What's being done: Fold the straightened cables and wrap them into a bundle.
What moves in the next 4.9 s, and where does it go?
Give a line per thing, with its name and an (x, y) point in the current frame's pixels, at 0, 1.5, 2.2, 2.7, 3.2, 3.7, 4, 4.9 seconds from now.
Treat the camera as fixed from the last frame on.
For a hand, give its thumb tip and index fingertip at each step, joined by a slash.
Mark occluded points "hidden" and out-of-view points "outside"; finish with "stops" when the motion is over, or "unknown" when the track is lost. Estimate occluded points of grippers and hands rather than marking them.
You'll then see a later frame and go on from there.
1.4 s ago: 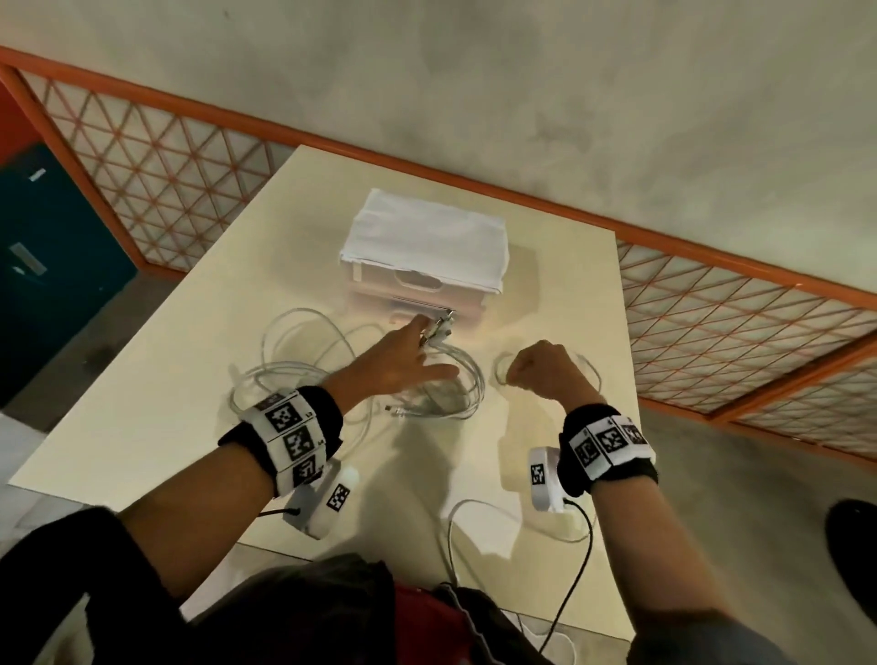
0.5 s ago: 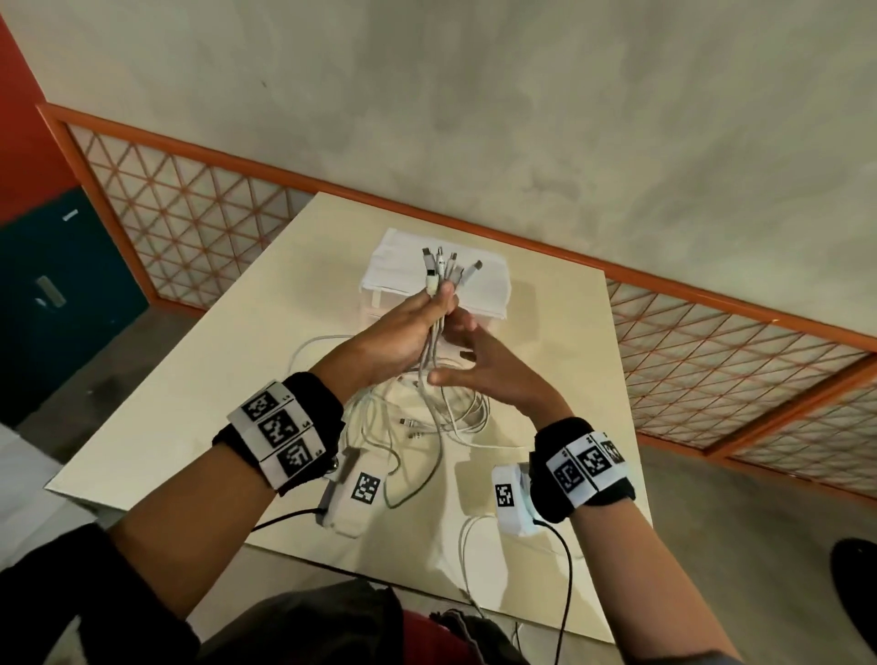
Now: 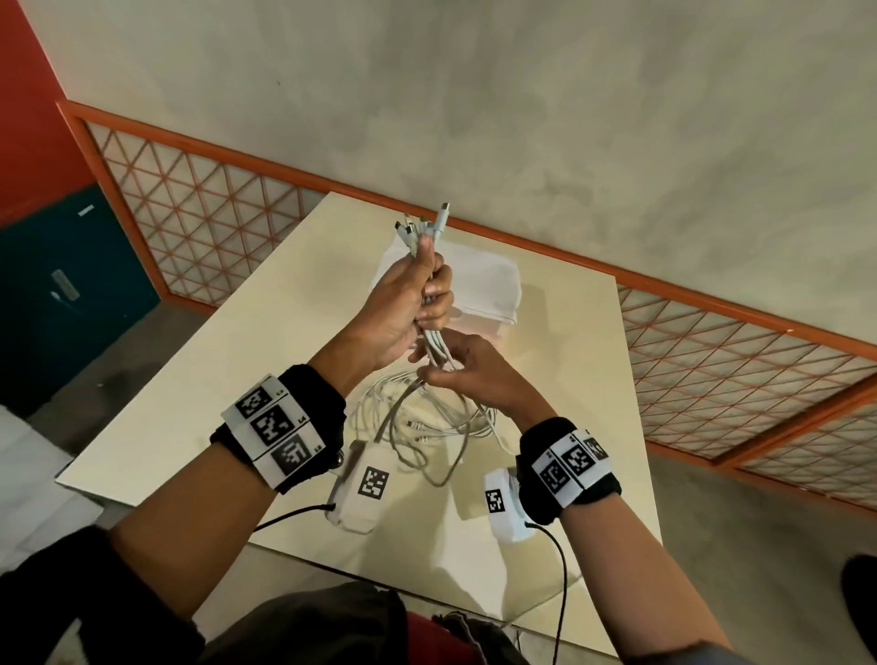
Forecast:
bunch of white cables: (436, 354) (453, 362) (468, 289) (418, 362) (438, 386) (462, 310) (442, 292) (433, 392)
left hand: (427, 235)/(432, 274) (470, 359)/(465, 351) (461, 251)/(457, 279) (400, 377)/(379, 365) (471, 356)/(468, 362) (448, 268)/(453, 275) (416, 242)/(414, 263) (461, 342)/(466, 370)
right hand: (418, 373)/(414, 364) (477, 299)/(493, 340) (499, 307)/(502, 357) (509, 311)/(522, 325) (464, 291)/(471, 332) (514, 309)/(510, 384) (485, 373)/(514, 397) (469, 313)/(464, 362)

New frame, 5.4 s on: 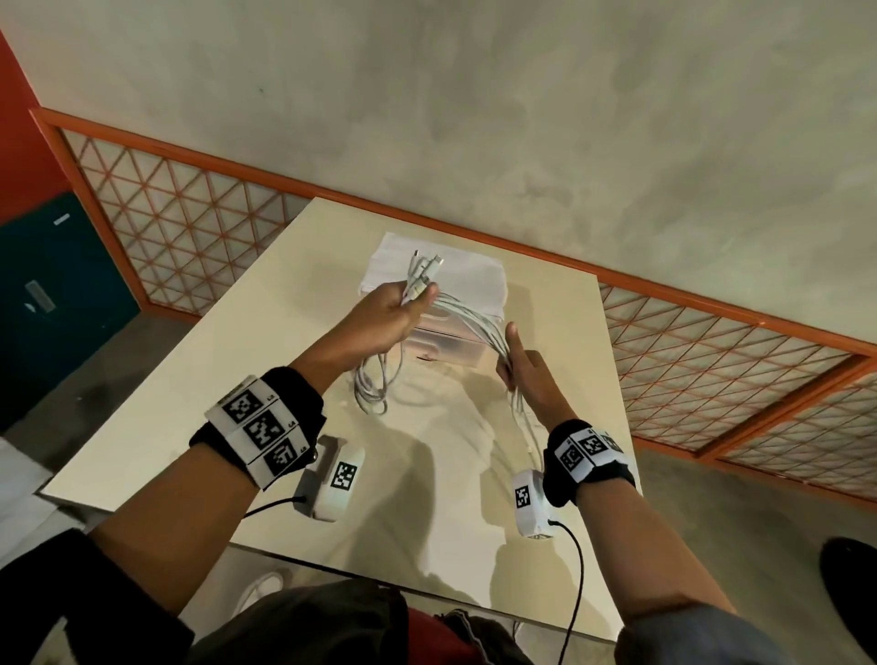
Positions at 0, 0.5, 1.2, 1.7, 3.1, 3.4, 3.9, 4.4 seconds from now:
bunch of white cables: (445, 308) (433, 393) (408, 427) (405, 428) (418, 424) stops
left hand: (437, 285)/(413, 317) (433, 332)/(422, 351) (429, 323)/(427, 338) (433, 328)/(439, 340) (435, 316)/(438, 323) (437, 310)/(437, 322) (446, 316)/(452, 318) (448, 331)/(452, 306)
right hand: (506, 321)/(513, 381) (483, 352)/(474, 358) (448, 329)/(446, 302) (448, 321)/(437, 310) (451, 311)/(446, 311) (450, 317)/(447, 316) (451, 317)/(448, 311) (456, 318)/(455, 316)

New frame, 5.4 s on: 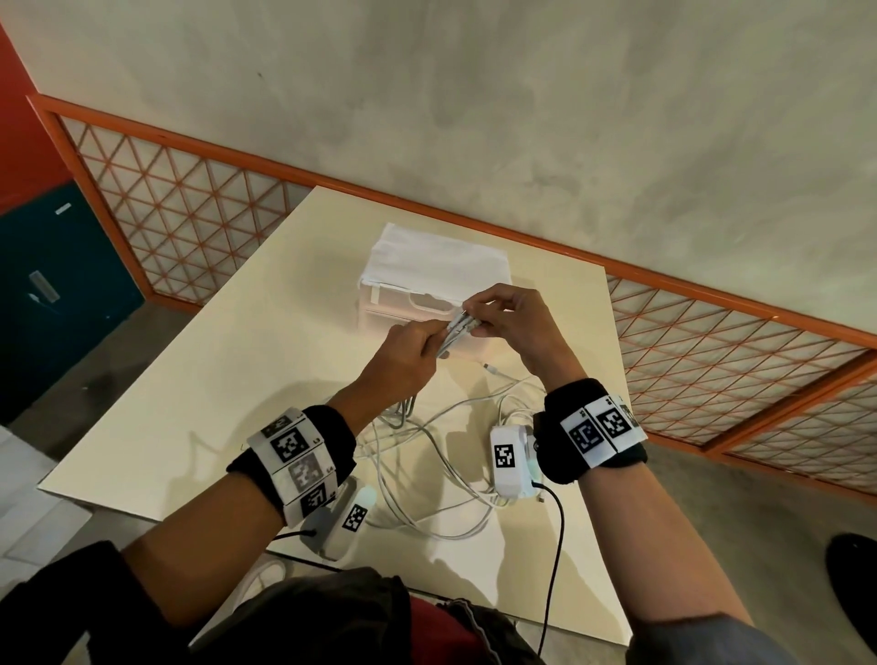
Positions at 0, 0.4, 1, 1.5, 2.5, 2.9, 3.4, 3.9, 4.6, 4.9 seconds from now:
bunch of white cables: (415, 418) (415, 415) (415, 413) (428, 377) (433, 360) (431, 348) (409, 375) (435, 374) (453, 388) (454, 328)
left hand: (442, 330)/(457, 331) (445, 319)/(455, 332) (459, 341)/(460, 348) (442, 248)/(443, 272) (367, 207)/(372, 242) (330, 197)/(341, 233) (361, 202)/(369, 240) (366, 196)/(375, 239) (444, 348)/(432, 354) (408, 262)/(398, 271)
right hand: (466, 309)/(465, 307) (463, 305)/(464, 307) (455, 306)/(459, 311) (392, 360)/(397, 366) (413, 345)/(445, 371) (440, 347)/(450, 349) (398, 351)/(407, 339) (422, 366)/(429, 393) (468, 298)/(466, 346) (449, 353)/(471, 369)

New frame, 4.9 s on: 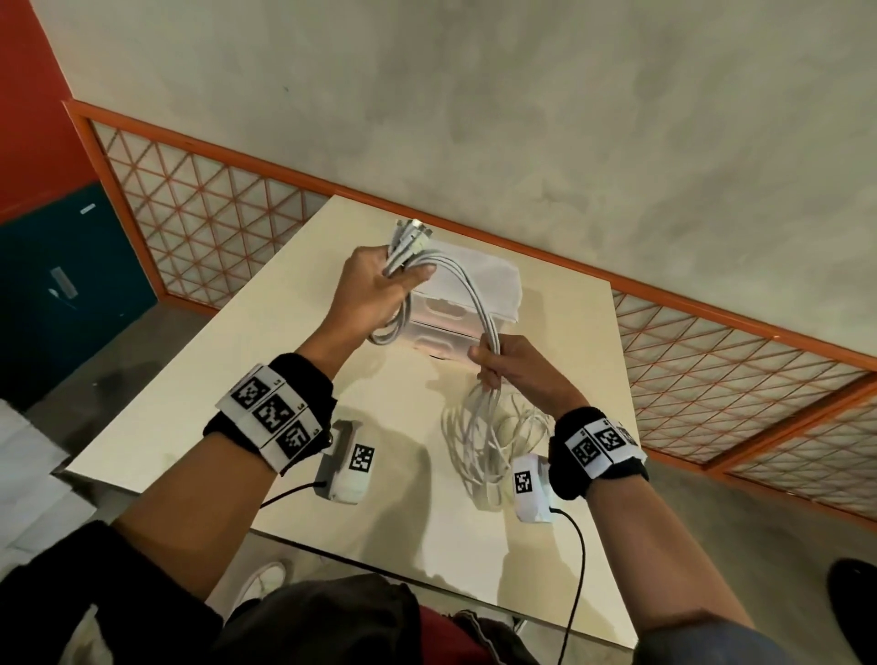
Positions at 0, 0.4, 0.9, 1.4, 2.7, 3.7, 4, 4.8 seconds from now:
bunch of white cables: (473, 329) (424, 279) (446, 374) (454, 280) (426, 372) (468, 389) (465, 385) (439, 370)
left hand: (433, 266)/(423, 273) (347, 247)/(334, 255) (474, 373)/(464, 368) (425, 254)/(416, 270) (437, 246)/(422, 283) (415, 307)/(411, 319) (439, 298)/(430, 349) (444, 297)/(448, 320)
right hand: (466, 353)/(488, 368) (491, 370)/(514, 386) (473, 306)/(487, 357) (513, 360)/(542, 375) (456, 310)/(433, 336) (433, 317)/(461, 337) (453, 297)/(473, 329) (449, 297)/(437, 329)

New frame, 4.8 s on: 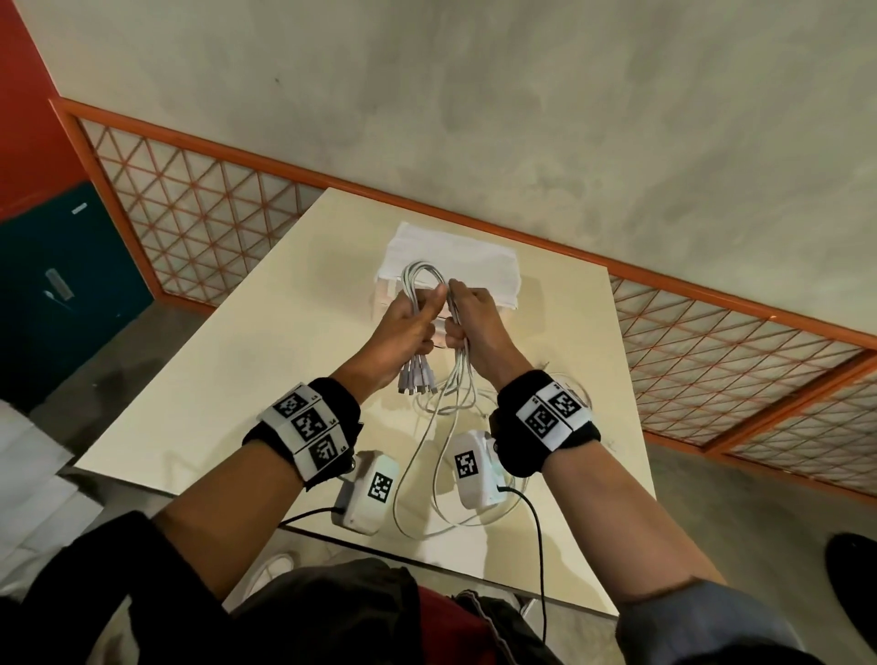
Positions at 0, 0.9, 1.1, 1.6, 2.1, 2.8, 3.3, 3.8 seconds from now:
bunch of white cables: (441, 357) (411, 310) (411, 317) (422, 308) (413, 328) (439, 315) (445, 336) (455, 322)
left hand: (445, 283)/(450, 306) (401, 256)/(401, 275) (394, 254)/(408, 277) (387, 223)/(399, 246) (389, 227)/(395, 254) (456, 250)/(444, 276) (480, 277)/(492, 310) (470, 295)/(464, 329)
right hand: (449, 284)/(439, 316) (419, 299)/(416, 337) (401, 325)/(404, 348) (429, 328)/(437, 364) (429, 365)/(423, 388) (450, 323)/(471, 299) (452, 337)/(474, 271) (466, 325)/(483, 337)

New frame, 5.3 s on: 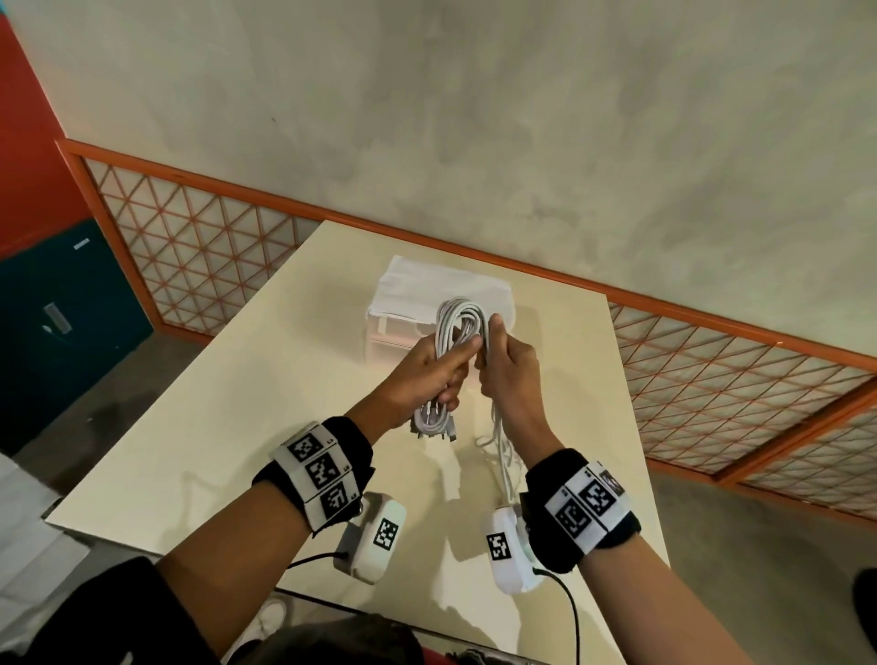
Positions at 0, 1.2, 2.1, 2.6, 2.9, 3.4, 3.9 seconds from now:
bunch of white cables: (459, 359) (432, 349) (409, 339) (404, 338) (398, 336) (402, 339) (443, 335)
left hand: (481, 337)/(465, 373) (446, 300)/(457, 331) (412, 278)/(417, 295) (360, 270)/(372, 288) (372, 275)/(379, 290) (391, 272)/(394, 290) (467, 290)/(461, 312)
right hand: (494, 317)/(484, 366) (451, 333)/(440, 346) (408, 362)/(403, 319) (427, 360)/(410, 365) (421, 378)/(401, 355) (451, 380)/(438, 368) (452, 375)/(486, 331)

